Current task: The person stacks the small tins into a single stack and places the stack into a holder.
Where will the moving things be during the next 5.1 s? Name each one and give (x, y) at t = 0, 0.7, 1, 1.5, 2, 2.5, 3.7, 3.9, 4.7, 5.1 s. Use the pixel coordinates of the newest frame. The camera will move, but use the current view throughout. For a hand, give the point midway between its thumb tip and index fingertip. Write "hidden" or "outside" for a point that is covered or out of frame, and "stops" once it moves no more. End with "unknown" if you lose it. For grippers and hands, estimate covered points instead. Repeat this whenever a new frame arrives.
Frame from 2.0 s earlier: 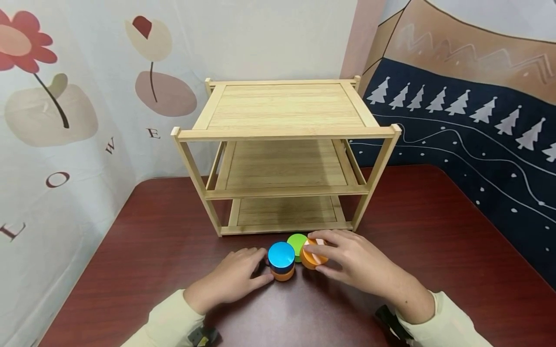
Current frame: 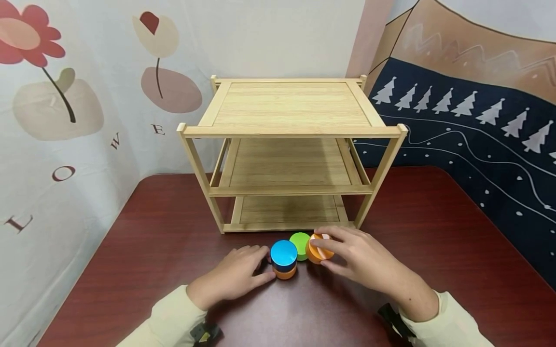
orange round tin: (320, 249) (317, 248) (315, 248) (312, 250) (305, 249) (298, 245) (291, 245) (290, 245) (286, 249) (286, 248)
right hand: (309, 255) (308, 256) (307, 256) (306, 260) (298, 257) (290, 252) (282, 251) (280, 252) stops

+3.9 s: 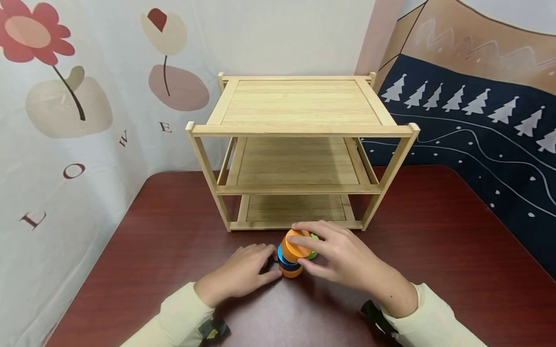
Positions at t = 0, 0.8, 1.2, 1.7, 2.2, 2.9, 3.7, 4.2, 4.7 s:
right hand: (287, 252) (284, 254) (283, 253) (281, 254) (284, 253) (295, 239) (299, 232) (298, 234) (297, 236)

